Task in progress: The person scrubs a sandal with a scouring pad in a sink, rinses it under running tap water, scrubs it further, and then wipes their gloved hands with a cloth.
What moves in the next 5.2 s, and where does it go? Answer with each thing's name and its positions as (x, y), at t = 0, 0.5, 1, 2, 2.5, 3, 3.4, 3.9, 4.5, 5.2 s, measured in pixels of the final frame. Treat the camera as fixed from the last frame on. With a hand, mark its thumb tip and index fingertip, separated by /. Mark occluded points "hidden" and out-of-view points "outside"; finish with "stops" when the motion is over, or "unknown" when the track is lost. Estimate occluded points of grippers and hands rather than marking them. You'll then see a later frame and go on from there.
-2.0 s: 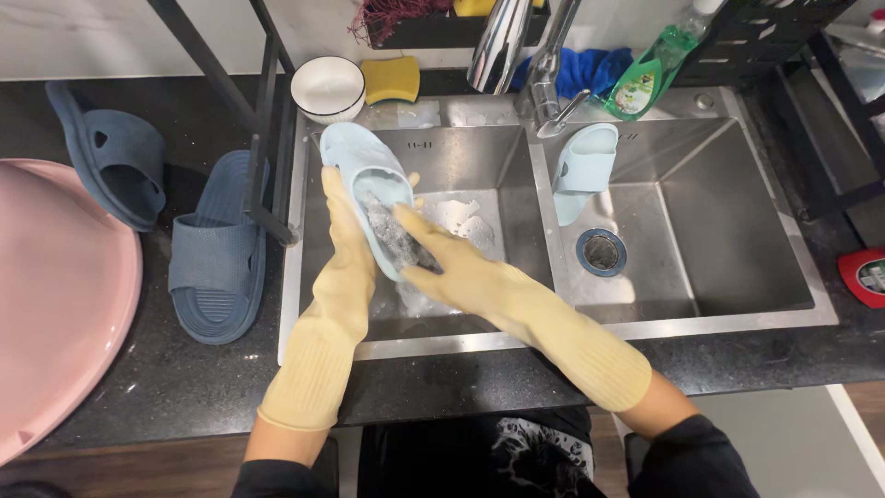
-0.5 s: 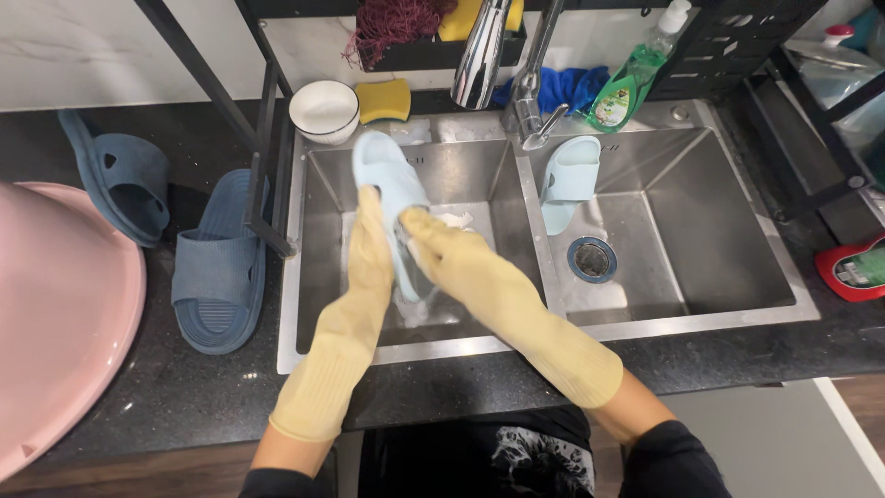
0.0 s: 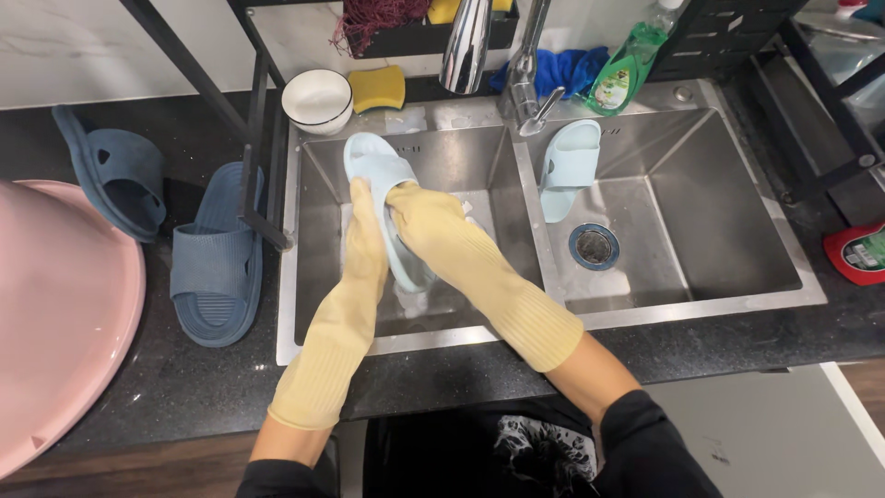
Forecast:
light blue sandal: (384, 198) (394, 190) (361, 194) (379, 199) (372, 193) (358, 196) (366, 189) (353, 187) (383, 194) (358, 197)
gray soapy scouring pad: (396, 214) (417, 206) (392, 223) (394, 211) (399, 212) (400, 231) (403, 221) (389, 244) (405, 211) (401, 244)
left hand: (356, 181)/(382, 176) (376, 196)/(373, 179) (322, 175)/(370, 166) (339, 182)/(379, 170) (326, 177)/(366, 164) (323, 179)/(363, 167) (320, 180)/(358, 164) (317, 179)/(377, 168) (360, 183)/(392, 175) (327, 189)/(380, 173)
right hand: (403, 211)/(390, 200) (420, 226)/(420, 211) (400, 240)/(395, 209) (413, 252)/(393, 217) (412, 267)/(393, 229) (419, 255)/(402, 218) (416, 255)/(401, 229) (400, 272)/(383, 245) (420, 240)/(409, 215) (427, 273)/(401, 239)

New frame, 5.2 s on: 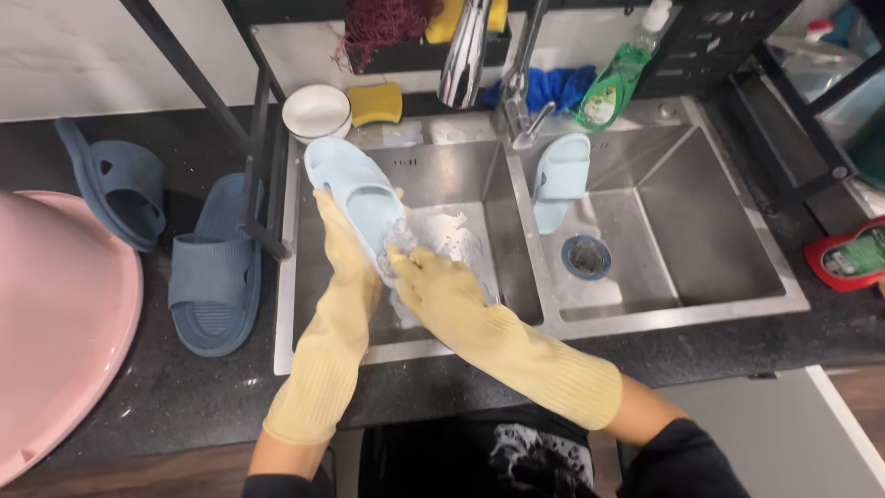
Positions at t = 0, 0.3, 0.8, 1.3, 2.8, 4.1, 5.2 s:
light blue sandal: (355, 201) (353, 193) (356, 195) (359, 193) (389, 192) (408, 199) (390, 201)
gray soapy scouring pad: (398, 246) (405, 249) (405, 234) (401, 208) hidden hidden (457, 220)
left hand: (325, 193)/(377, 177) (313, 187)/(373, 172) (307, 184)/(359, 169) (314, 186)/(358, 167) (374, 211)/(369, 194) (384, 198)/(387, 191) (350, 178)/(392, 175)
right hand: (424, 275)/(398, 242) (413, 280)/(397, 249) (406, 258)/(394, 239) (404, 246)/(406, 259) (412, 218)/(412, 210) (415, 203)/(416, 202) (466, 244)/(467, 200)

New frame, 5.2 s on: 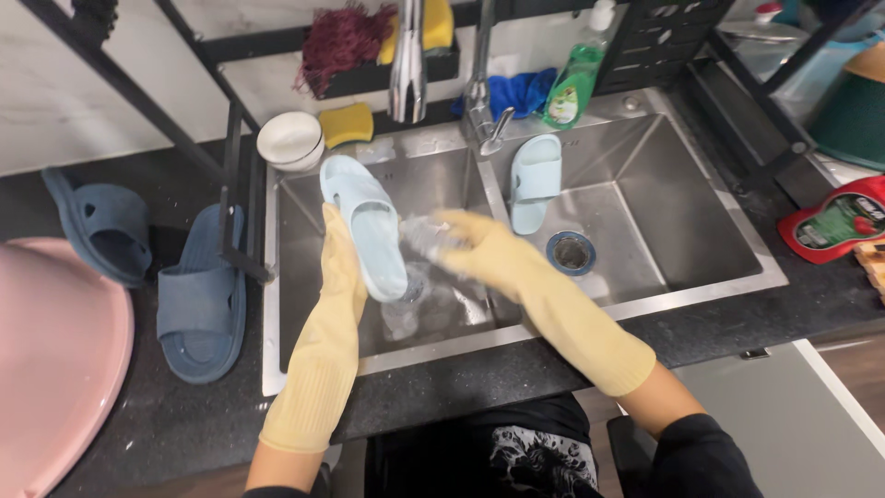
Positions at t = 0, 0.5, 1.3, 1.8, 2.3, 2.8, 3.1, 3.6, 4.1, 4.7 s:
light blue sandal: (365, 224) (393, 217) (398, 223) (407, 218) (400, 228) (406, 230) (395, 226) (382, 213) (406, 229) (415, 226)
gray soapy scouring pad: (427, 237) (486, 141) (475, 135) (496, 150) (532, 255) hidden hidden hidden hidden hidden
left hand: (323, 206)/(366, 199) (374, 204)/(379, 190) (373, 206)/(395, 195) (387, 206)/(395, 192) (383, 211)/(403, 199) (406, 236)/(394, 188) (418, 241)/(362, 186) (411, 240)/(346, 190) (397, 220)/(376, 194) (383, 213)/(383, 195)
right hand: (437, 259)/(437, 217) (483, 147)/(491, 121) (490, 124)/(493, 133) (506, 143)/(504, 139) (524, 257)/(528, 248) (479, 192)/(470, 183) (401, 189)/(397, 187) (411, 197)/(413, 184) (432, 205)/(428, 198) (457, 194)/(448, 195)

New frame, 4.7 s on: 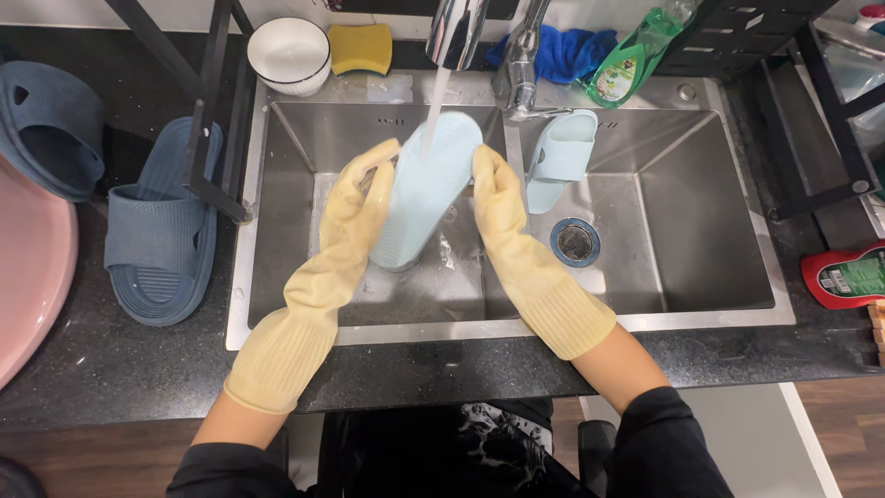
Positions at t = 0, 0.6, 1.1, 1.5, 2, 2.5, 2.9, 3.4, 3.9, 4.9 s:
light blue sandal: (426, 188) (452, 160) (444, 161) (438, 158) (443, 145) (463, 146) (453, 174) (430, 179) (416, 167) (409, 187)
left hand: (391, 170)/(394, 147) (398, 176)/(405, 159) (390, 172)/(409, 180) (381, 168)/(403, 178) (398, 178)/(408, 180) (424, 214)/(420, 205) (394, 180)/(383, 156) (405, 183)/(419, 179) (391, 173)/(400, 158) (401, 189)/(399, 138)
right hand: (480, 157)/(468, 155) (521, 132)/(494, 137) (517, 130)/(493, 132) (504, 130)/(483, 135) (453, 160)/(444, 140) (447, 177)/(470, 137) (466, 172)/(436, 174) (439, 183)/(417, 173) (437, 172)/(430, 151) (427, 229)/(431, 169)

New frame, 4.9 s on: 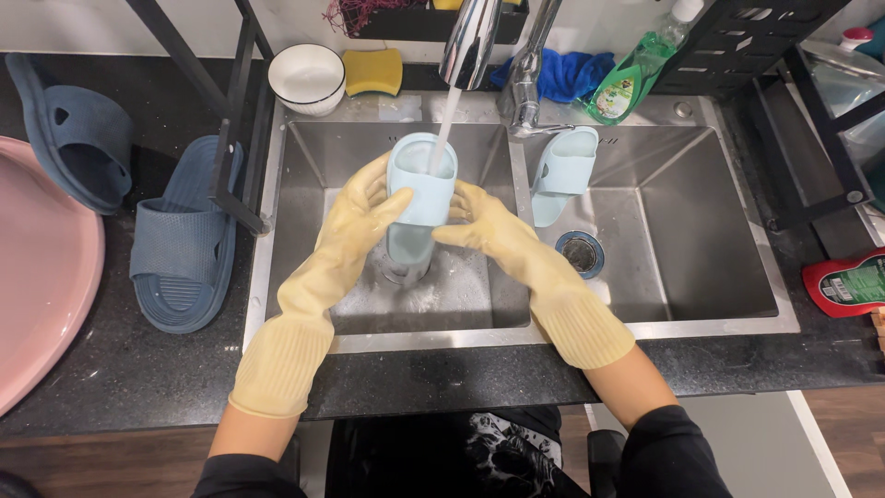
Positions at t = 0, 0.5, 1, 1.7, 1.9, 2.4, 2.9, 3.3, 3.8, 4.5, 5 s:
light blue sandal: (419, 196) (418, 210) (412, 216) (413, 209) (412, 204) (418, 206) (423, 229) (403, 241) (402, 241) (418, 229) (414, 221)
left hand: (412, 196)/(410, 150) (418, 204)/(420, 161) (424, 216)/(413, 169) (424, 215)/(402, 161) (422, 210)/(407, 162) (396, 197)/(401, 158) (416, 202)/(424, 178) (407, 202)/(411, 190) (402, 200)/(410, 190) (413, 211)/(400, 174) (429, 237)/(411, 178)
right hand: (435, 235)/(438, 180) (458, 181)/(441, 169) (449, 192)/(429, 193) (450, 187)/(433, 185) (453, 182)/(438, 172) (449, 176)/(447, 168) (463, 194)/(458, 200) (450, 210)/(452, 231) (448, 210)/(452, 233) (453, 196)/(450, 203) (450, 195)/(441, 208)

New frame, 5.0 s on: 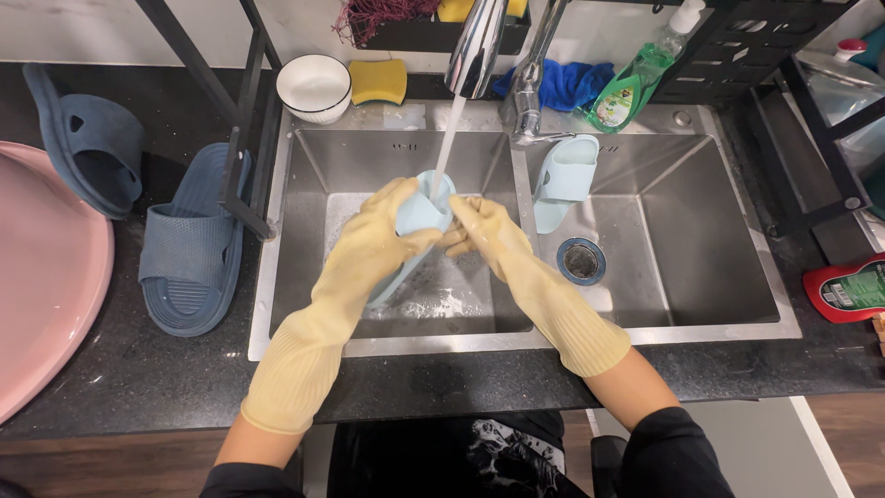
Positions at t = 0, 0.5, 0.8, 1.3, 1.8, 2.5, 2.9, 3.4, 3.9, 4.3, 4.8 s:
light blue sandal: (418, 225) (380, 205) (372, 205) (379, 201) (428, 219) (431, 214) (431, 205) (442, 220) (449, 222) (445, 201) (453, 193)
left hand: (432, 240)/(415, 183) (398, 210)/(363, 156) (391, 211)/(356, 155) (378, 221)/(361, 158) (433, 241)/(420, 177) (448, 250)/(411, 169) (443, 244)/(427, 171) (410, 231)/(423, 230) (442, 213)/(446, 185) (444, 215)/(439, 178) (455, 226)/(443, 170)
right hand: (452, 200)/(443, 214) (465, 170)/(435, 172) (432, 167)/(411, 168) (426, 160)/(408, 164) (469, 182)/(446, 173) (437, 219)/(438, 174) (450, 205)/(444, 169) (460, 204)/(463, 178) (467, 204)/(469, 178) (448, 214)/(466, 167) (441, 211)/(478, 160)

